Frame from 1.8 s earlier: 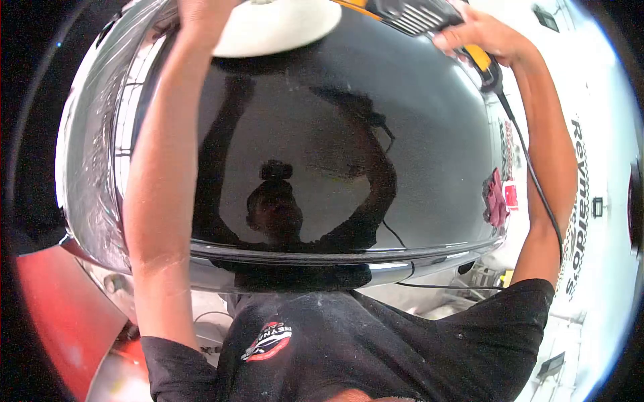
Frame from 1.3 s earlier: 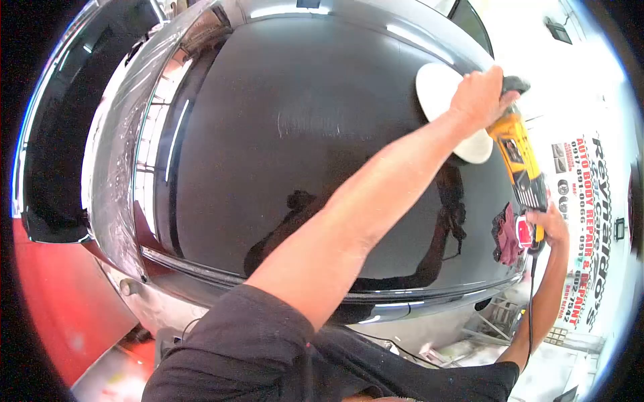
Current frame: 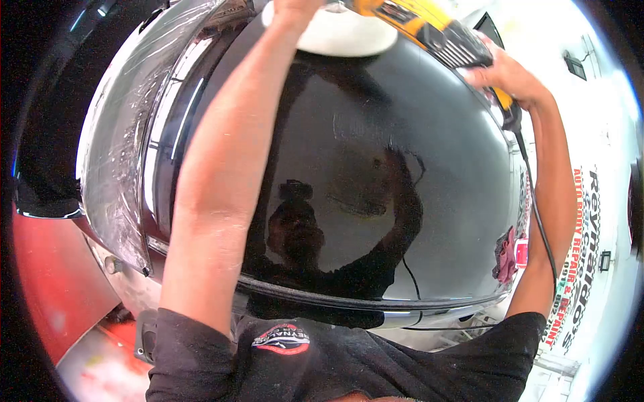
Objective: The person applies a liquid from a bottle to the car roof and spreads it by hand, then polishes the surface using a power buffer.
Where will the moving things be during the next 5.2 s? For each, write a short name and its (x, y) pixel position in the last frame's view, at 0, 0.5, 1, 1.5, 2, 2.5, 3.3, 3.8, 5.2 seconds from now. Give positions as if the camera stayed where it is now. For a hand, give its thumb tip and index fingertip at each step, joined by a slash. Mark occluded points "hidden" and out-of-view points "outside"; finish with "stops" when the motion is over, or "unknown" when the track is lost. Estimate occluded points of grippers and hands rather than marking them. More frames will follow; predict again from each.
yellow power buffer with white pad: (406, 14) (527, 147) (460, 39) (332, 5) (514, 145) (535, 206) (455, 70) (549, 257) (536, 310)
left hand: outside (532, 105)/(515, 92) outside outside (519, 106)/(502, 89) (539, 174)/(524, 160) outside (564, 246)/(556, 228) (544, 299)/(545, 281)
right hand: (462, 80)/(459, 43) (536, 218)/(543, 191) (511, 117)/(515, 83) (394, 27)/(390, 11) (528, 218)/(536, 182) (537, 270)/(556, 233) (527, 185)/(522, 101) (541, 305)/(557, 263) (522, 353)/(536, 315)

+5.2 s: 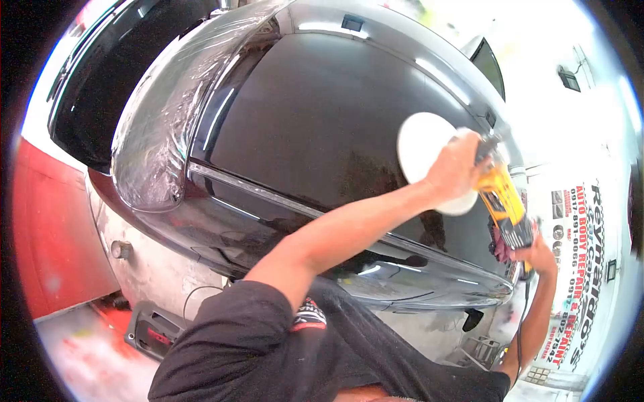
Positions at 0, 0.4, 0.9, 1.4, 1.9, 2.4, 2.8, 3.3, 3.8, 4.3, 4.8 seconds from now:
yellow power buffer with white pad: (497, 191) (490, 216) (291, 200) (387, 277) (457, 275) (299, 152) (414, 180) (486, 249) (338, 109) (392, 106) (505, 174)
left hand: (487, 159)/(477, 142) (472, 189)/(461, 170) (189, 186)/(180, 177) (304, 262)/(276, 232) (413, 254)/(385, 236) (226, 105)/(216, 109) (402, 105)/(374, 92) (506, 208)/(498, 188) (293, 41)/(285, 32) (356, 36)/(344, 34) (501, 119)/(492, 109)
right hand: (511, 259)/(513, 222) (508, 285)/(526, 241) (436, 289)/(434, 188) (464, 342)/(472, 275) (488, 335)/(507, 285) (394, 253)/(389, 176) (424, 276)/(434, 225) (458, 314)/(479, 286) (356, 209)/(373, 168) (400, 202)/(416, 164) (493, 238)/(501, 216)

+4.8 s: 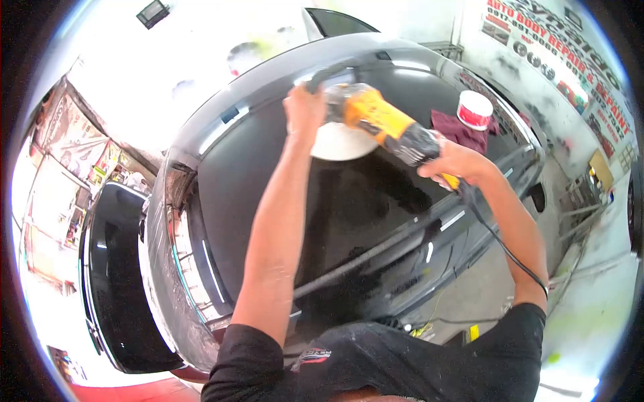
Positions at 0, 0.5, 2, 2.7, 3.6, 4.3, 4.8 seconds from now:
yellow power buffer with white pad: (374, 115) (354, 71) (375, 78) (189, 164) (416, 91) (219, 119) (188, 146)
left hand: (322, 84)/(312, 86) (313, 55)/(309, 57) (335, 60)/(327, 67) (153, 186)/(150, 192) (368, 78)/(356, 84) (181, 132)/(183, 136) (148, 168)/(150, 170)
right hand: (422, 175)/(416, 144) (393, 98)/(405, 76) (438, 106)/(433, 82) (239, 151)/(227, 125) (482, 125)/(476, 90) (272, 106)/(272, 76) (220, 128)/(211, 107)

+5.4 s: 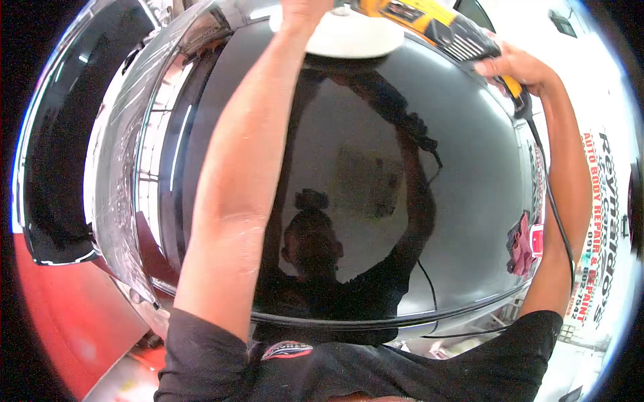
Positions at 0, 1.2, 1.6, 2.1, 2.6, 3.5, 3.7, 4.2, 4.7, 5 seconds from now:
yellow power buffer with white pad: (411, 12) (557, 104) (515, 75) (560, 107) (553, 133) (596, 63) (618, 226) (587, 294) (584, 381) hidden
left hand: outside (534, 30)/(509, 15) outside (544, 36)/(528, 22) (553, 91)/(542, 78) unknown
right hand: (475, 71)/(465, 46) (579, 190)/(567, 134) (567, 157)/(555, 141) (568, 173)/(567, 175) (560, 202)/(566, 178) (611, 205)/(594, 109) (600, 277)/(609, 197) (574, 333)/(586, 294) (576, 390)/(609, 322) unknown

